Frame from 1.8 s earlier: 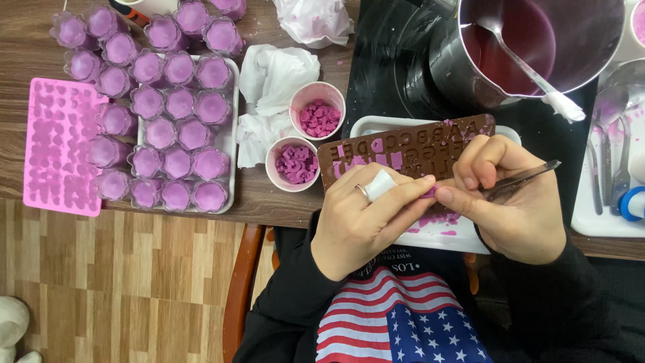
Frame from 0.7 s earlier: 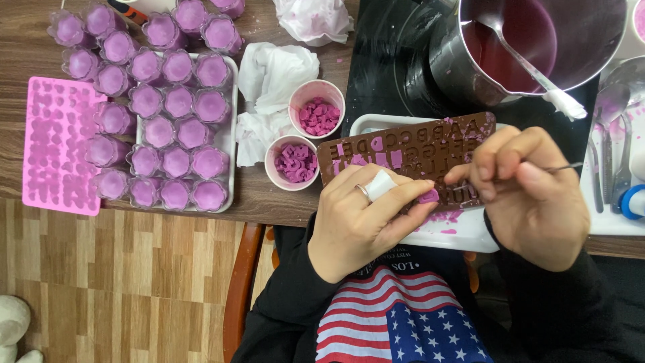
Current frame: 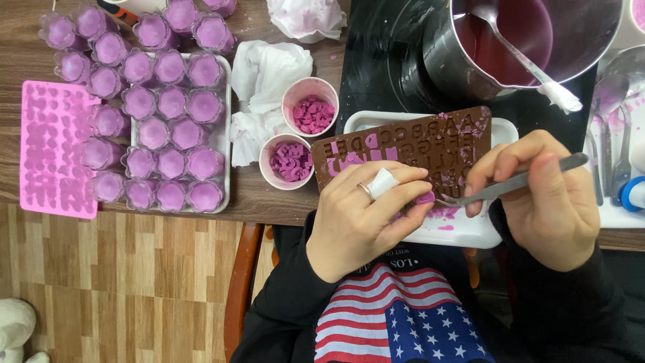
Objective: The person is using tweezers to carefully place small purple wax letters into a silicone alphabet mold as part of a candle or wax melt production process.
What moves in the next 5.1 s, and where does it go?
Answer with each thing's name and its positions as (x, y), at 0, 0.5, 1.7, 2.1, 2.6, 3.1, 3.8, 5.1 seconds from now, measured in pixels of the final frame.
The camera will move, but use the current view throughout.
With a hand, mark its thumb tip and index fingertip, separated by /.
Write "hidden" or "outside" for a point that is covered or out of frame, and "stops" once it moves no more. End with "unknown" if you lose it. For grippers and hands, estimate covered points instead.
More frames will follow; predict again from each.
metal tweezers: (516, 183) (494, 184) (521, 183) (498, 172) (492, 172) (490, 172) (490, 175) (482, 172)
small purple wax letter: (424, 198) (433, 201) (413, 189) (407, 184) (418, 192) (423, 196) (424, 192) (429, 202)
left hand: (425, 203)/(424, 185) (430, 204)/(430, 186) (412, 197)/(403, 153) (406, 193)/(405, 172) (412, 202)/(399, 162) (417, 206)/(395, 161) (415, 204)/(399, 174) (422, 212)/(398, 177)
right hand: (549, 155)/(505, 180) (506, 157)/(478, 180) (554, 175)/(517, 175) (500, 177)/(492, 166) (476, 179)/(481, 168) (475, 178)/(477, 162) (486, 180)/(483, 169) (479, 172)/(476, 159)

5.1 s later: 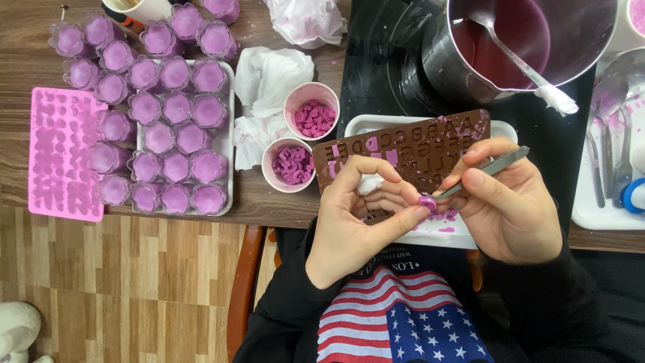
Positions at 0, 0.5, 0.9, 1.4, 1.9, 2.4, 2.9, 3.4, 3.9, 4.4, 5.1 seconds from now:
metal tweezers: (480, 173) (480, 167) (474, 170) (478, 166) (493, 165) (474, 172) (456, 170) (467, 162) (482, 163) (452, 197) (455, 213)
brown silicone alphabet mold: (404, 165) (404, 165) (404, 165) (404, 165) (404, 165) (404, 165) (404, 165) (411, 175) (413, 179) (410, 179) (414, 184)
small purple wax letter: (427, 203) (419, 197) (420, 194) (417, 188) (403, 188) (312, 173) hidden hidden hidden hidden hidden
purple wax letter D: (372, 144) (372, 144) (372, 144) (372, 144) (372, 144) (372, 144) (372, 144) (374, 148) (386, 154) (400, 160) (405, 173)
left hand: (420, 213)/(397, 179) (414, 207)/(411, 192) (412, 202)/(399, 174) (409, 198)/(401, 164) (407, 202)/(410, 177) (312, 180)/(306, 161) (289, 168)/(285, 150) (376, 166)/(362, 129) (385, 164)/(375, 145) (393, 156)/(388, 128) (396, 158)/(378, 127)
right hand: (477, 173)/(473, 161) (486, 163)/(476, 151) (477, 165)/(469, 149) (485, 163)/(480, 152) (488, 165)/(487, 156) (459, 178)/(463, 168) (441, 176)/(440, 161) (451, 168)/(445, 149) (459, 161)/(451, 149) (410, 177)/(412, 152) (409, 182)/(416, 159)

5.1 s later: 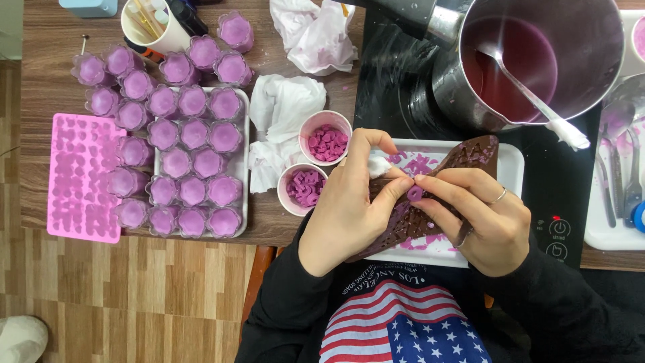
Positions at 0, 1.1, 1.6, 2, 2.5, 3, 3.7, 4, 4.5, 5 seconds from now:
metal tweezers: (464, 232) (445, 236) (448, 240) (449, 239) (449, 239) (446, 237) (463, 231) (496, 220) (518, 208) (498, 208)
brown silicone alphabet mold: (423, 204) (423, 202) (422, 204) (423, 204) (420, 205) (419, 205) (417, 206) (426, 197) (418, 185) (418, 185)
purple wax letter D: (414, 193) (414, 195) (414, 198) (412, 196) (411, 198) (412, 195) (428, 190) (448, 194) (464, 197) (440, 204)
left hand: (405, 178)/(388, 149) (410, 182)/(399, 152) (406, 182)/(389, 148) (404, 179)/(381, 145) (402, 179)/(376, 155) (401, 178)/(378, 153) (401, 177)/(381, 156) (401, 167)/(394, 160) (447, 227)/(443, 174) (437, 217)/(443, 185)
right hand: (417, 200)/(425, 179) (415, 201)/(423, 184) (412, 206)/(426, 186) (410, 206)/(422, 184) (411, 206)/(420, 187) (409, 201)/(421, 184) (422, 195)/(437, 176) (448, 195)/(449, 175) (478, 203)/(454, 188) (453, 207)/(432, 199)

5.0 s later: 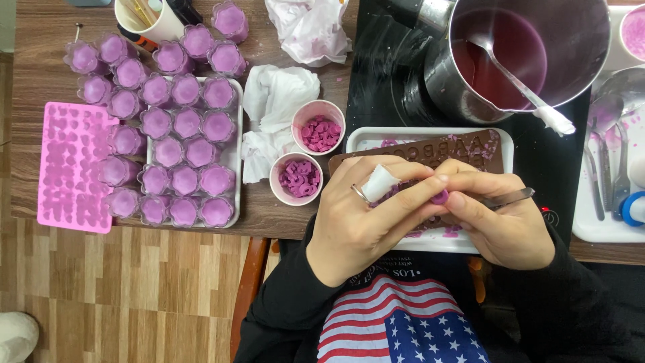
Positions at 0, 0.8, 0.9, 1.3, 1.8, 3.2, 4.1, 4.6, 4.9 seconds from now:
metal tweezers: (496, 201) (508, 199) (508, 198) (506, 198) (503, 201) (529, 198) (482, 229) (474, 229) (469, 230)
purple wax letter D: (439, 196) (424, 206) (425, 206) (428, 206) (428, 206) (418, 206) (413, 202) stops
left hand: (436, 208)/(442, 174) (425, 216)/(428, 184) (425, 216)/(428, 184) (424, 215)/(432, 185) (409, 221)/(432, 185) (423, 224)/(421, 190) (417, 219)/(418, 186) stops
right hand: (452, 200)/(431, 192) (514, 160)/(476, 188) (514, 158)/(478, 188) (514, 160)/(479, 190) (508, 163)/(473, 191) (576, 175)/(506, 189) (465, 220)/(475, 211) (455, 219)/(464, 210) (448, 217)/(465, 209)

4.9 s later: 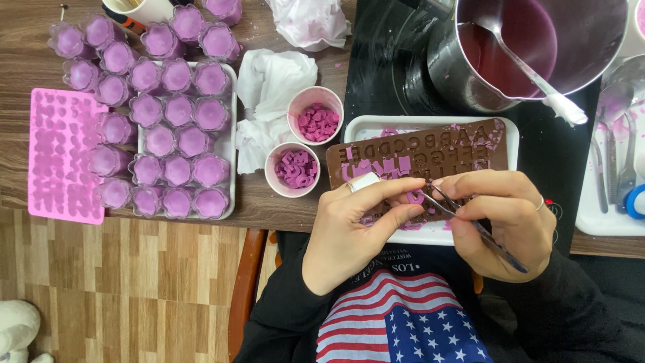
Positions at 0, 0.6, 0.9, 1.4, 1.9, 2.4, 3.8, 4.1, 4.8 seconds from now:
metal tweezers: (474, 226) (467, 225) (502, 216) (504, 208) (481, 212) (455, 199) (445, 222) (448, 225) (477, 195)
brown silicone alphabet mold: (418, 169) (418, 169) (418, 169) (418, 169) (418, 169) (418, 169) (433, 178) (433, 179) (427, 176)
purple wax letter D: (415, 197) (418, 195) (413, 193) (418, 199) (412, 203) (286, 170) hidden hidden hidden
small purple wax letter: hidden hidden hidden hidden hidden hidden (394, 185) (398, 188) (426, 177)
left hand: (417, 211)/(422, 180) (418, 209)/(422, 176) (414, 205)/(418, 178) (417, 206)/(417, 185) (416, 214)/(406, 201) (283, 176)/(274, 172) (378, 194)/(370, 176) (383, 193)/(374, 178) (359, 173)/(342, 152)
right hand: (451, 212)/(470, 203) (447, 220)/(475, 209) (496, 208)/(518, 196) (529, 200)/(480, 195) (479, 192)/(463, 188) (439, 183)/(433, 180) (394, 206)/(398, 174) (396, 203)/(401, 176) (433, 184)/(431, 172)

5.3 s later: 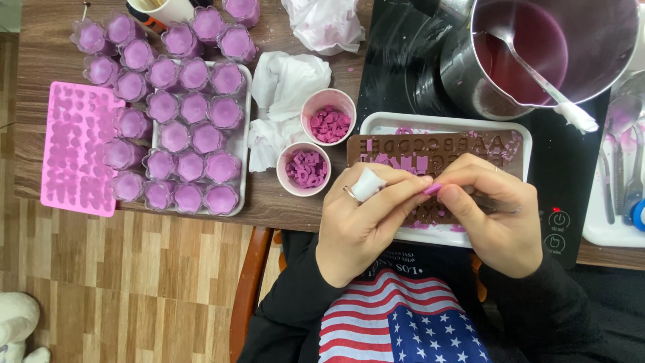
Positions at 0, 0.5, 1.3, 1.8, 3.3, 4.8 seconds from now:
metal tweezers: (486, 204) (488, 207) (483, 214) (481, 214) (499, 209) (505, 191)
small purple wax letter: (431, 189) (424, 187) (424, 206) (424, 218) (424, 213) hidden
left hand: (422, 199)/(423, 177) (414, 192)/(413, 175) (421, 215)/(435, 183) (418, 229)/(431, 198) (432, 227)/(426, 195) (370, 177)/(353, 146)
right hand: (442, 190)/(435, 189) (448, 193)/(437, 190) (432, 200)/(435, 191) (429, 214)/(434, 205) (523, 190)/(478, 201) (520, 167)/(480, 182)

